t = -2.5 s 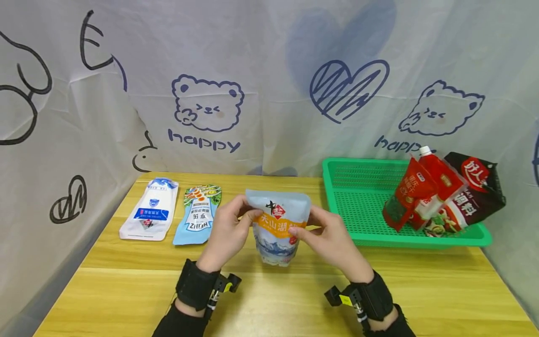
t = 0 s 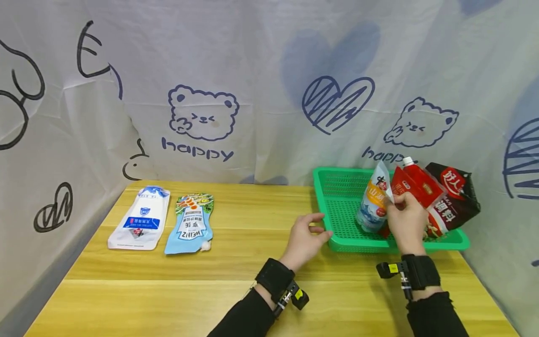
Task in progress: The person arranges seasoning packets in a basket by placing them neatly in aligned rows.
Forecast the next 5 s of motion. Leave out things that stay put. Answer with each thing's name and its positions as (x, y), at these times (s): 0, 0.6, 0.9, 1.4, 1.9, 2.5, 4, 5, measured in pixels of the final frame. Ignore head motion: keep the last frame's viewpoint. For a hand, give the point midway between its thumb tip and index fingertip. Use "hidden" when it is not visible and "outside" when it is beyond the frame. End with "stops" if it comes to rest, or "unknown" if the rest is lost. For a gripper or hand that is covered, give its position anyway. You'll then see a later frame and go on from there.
left hand: (323, 220) (324, 221) (324, 220) (324, 220) (324, 220) (323, 221) (196, 196) (190, 213)
right hand: (381, 199) (375, 201) (379, 198) (378, 195) (339, 231) (334, 239) stops

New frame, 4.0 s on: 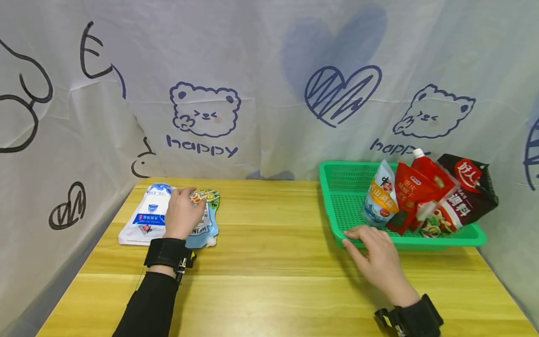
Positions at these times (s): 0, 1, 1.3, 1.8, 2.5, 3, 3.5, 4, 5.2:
light blue Heinz spout pouch: (200, 218) (199, 219) (202, 220) (207, 219) (228, 207) (252, 213) (268, 218) (276, 219) (272, 212)
left hand: (202, 193) (197, 210) (197, 207) (200, 203) (217, 190) (239, 195) (254, 203) (261, 210) (264, 215)
right hand: (339, 235) (339, 235) (339, 235) (339, 235) (329, 223) (300, 209) (284, 199) (290, 203) (294, 198)

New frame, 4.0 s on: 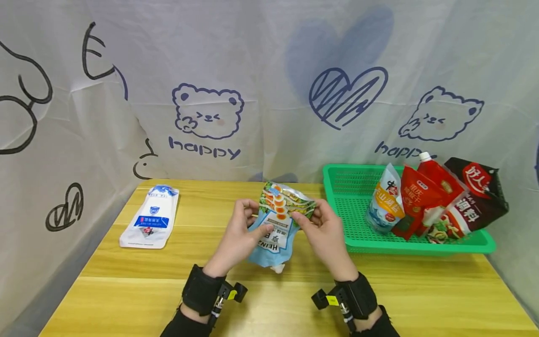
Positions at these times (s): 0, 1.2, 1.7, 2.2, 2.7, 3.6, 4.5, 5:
left hand: (264, 213) (267, 218) (268, 227) (270, 232) (267, 229) (259, 213) (254, 212) (259, 217)
right hand: (294, 206) (297, 202) (291, 208) (289, 220) (292, 216) (303, 204) (304, 200) (290, 216)

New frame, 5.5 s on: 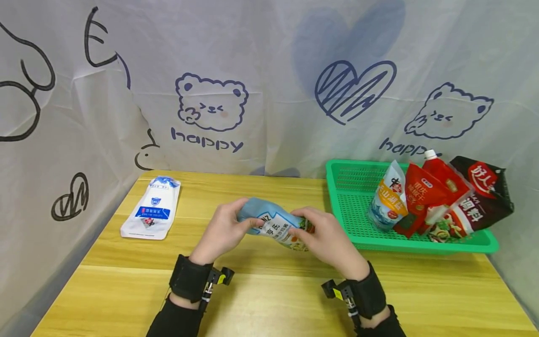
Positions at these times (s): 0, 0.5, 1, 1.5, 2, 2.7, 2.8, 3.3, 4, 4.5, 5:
light blue Heinz spout pouch: (277, 224) (277, 220) (282, 209) (281, 206) (278, 208) (275, 217) (277, 219) (283, 222) (355, 174) (372, 179) (367, 200)
left hand: (262, 212) (259, 206) (261, 201) (268, 207) (266, 207) (265, 214) (265, 216) (272, 212) (285, 189) (323, 206) (333, 211)
right hand: (286, 222) (288, 219) (292, 213) (291, 216) (287, 213) (299, 202) (297, 204) (299, 207) (376, 164) (389, 168) (377, 189)

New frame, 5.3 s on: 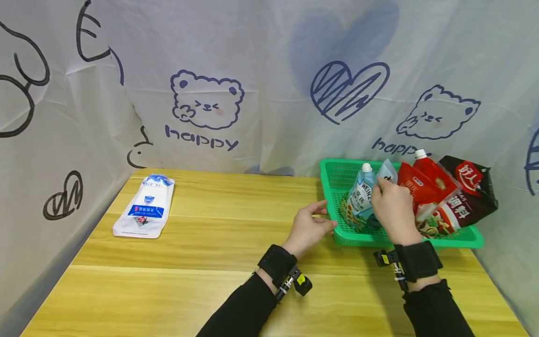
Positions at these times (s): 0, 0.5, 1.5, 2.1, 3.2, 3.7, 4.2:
left hand: (327, 209) (327, 209) (327, 209) (323, 210) (210, 167) (176, 171) (160, 189)
right hand: (370, 190) (367, 181) (345, 225) (339, 232) stops

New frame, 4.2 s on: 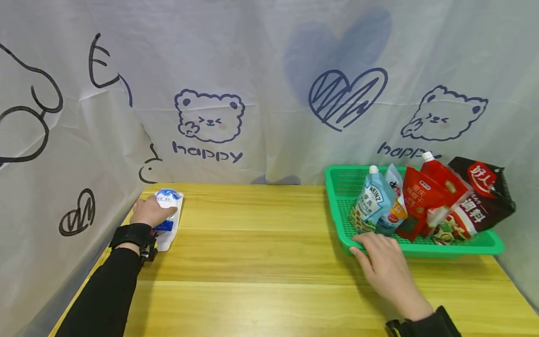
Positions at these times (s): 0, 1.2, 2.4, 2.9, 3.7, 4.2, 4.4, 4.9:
white and blue salt packet: (163, 218) (174, 217) (232, 214) (256, 221) (266, 231) (269, 227) (273, 224) (274, 224)
left hand: (169, 202) (181, 196) (238, 189) (266, 198) (286, 214) (286, 212) (278, 208) (266, 212)

